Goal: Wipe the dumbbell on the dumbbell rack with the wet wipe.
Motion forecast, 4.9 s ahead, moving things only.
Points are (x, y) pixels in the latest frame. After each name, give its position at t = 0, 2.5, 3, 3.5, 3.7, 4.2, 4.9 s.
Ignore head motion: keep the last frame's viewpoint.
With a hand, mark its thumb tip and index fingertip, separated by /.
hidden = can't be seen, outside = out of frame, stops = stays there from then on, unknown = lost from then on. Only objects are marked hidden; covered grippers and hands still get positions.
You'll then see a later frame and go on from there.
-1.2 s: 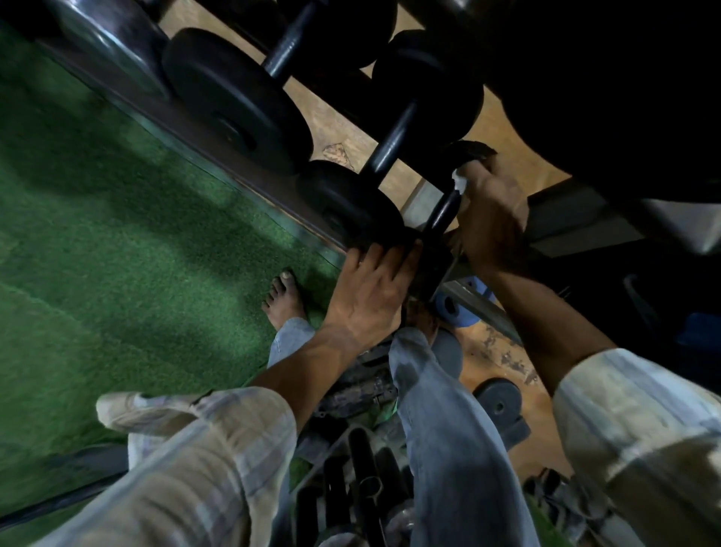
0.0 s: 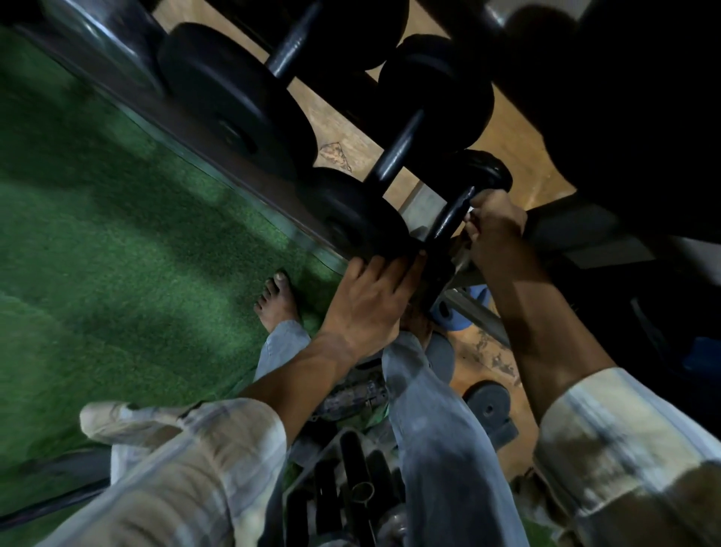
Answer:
white wet wipe: (470, 211) hidden (476, 197) (450, 239) (474, 210) (452, 239) (414, 206)
left hand: (387, 300)/(410, 253) (395, 288)/(415, 248) (395, 285)/(415, 246) (398, 283)/(416, 249) (399, 282)/(415, 248) (388, 293)/(414, 247) (384, 297)/(411, 250)

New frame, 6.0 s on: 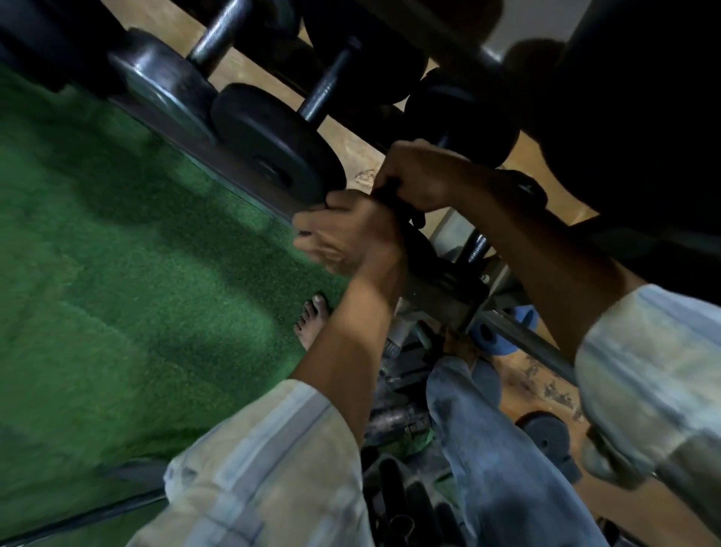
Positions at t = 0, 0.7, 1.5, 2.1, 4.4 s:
right hand: (401, 190)/(376, 201) (408, 217)/(408, 217) (411, 212)/(408, 213) (416, 195)/(407, 190) (448, 168)/(444, 162)

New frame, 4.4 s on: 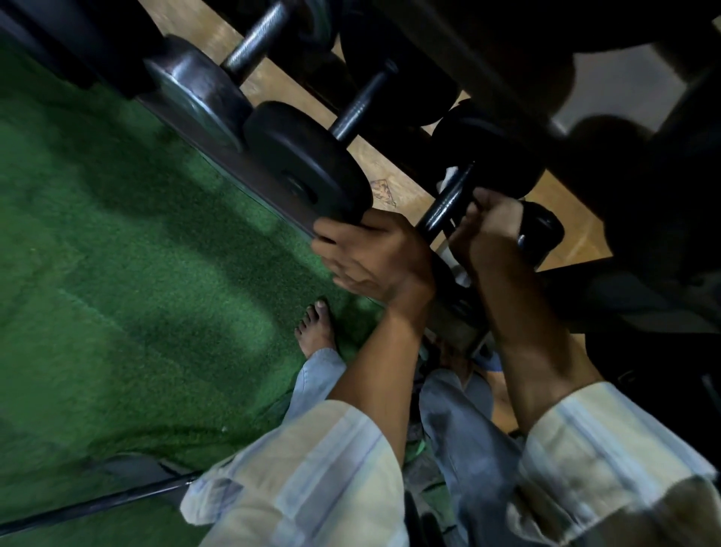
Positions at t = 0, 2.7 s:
right hand: (471, 195)/(468, 190) (437, 251)/(447, 257)

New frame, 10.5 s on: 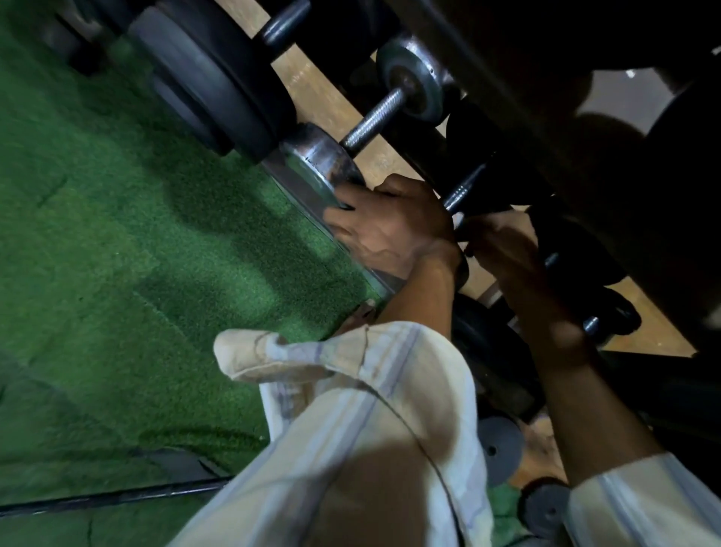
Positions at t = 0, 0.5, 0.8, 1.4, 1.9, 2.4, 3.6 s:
white wet wipe: (457, 220) (486, 192) (461, 179) (398, 146) hidden hidden (340, 129)
left hand: (383, 184)/(360, 193) (383, 184)/(362, 194) (384, 187)/(363, 195) (295, 166)/(295, 179) (268, 156)/(261, 168) (272, 155)/(267, 165) (271, 151)/(266, 163)
right hand: (458, 229)/(454, 238) (482, 216)/(479, 212) (454, 232)/(455, 236) (403, 152)/(409, 128) (353, 147)/(350, 150) (335, 125)/(336, 114) (368, 174)/(355, 156)

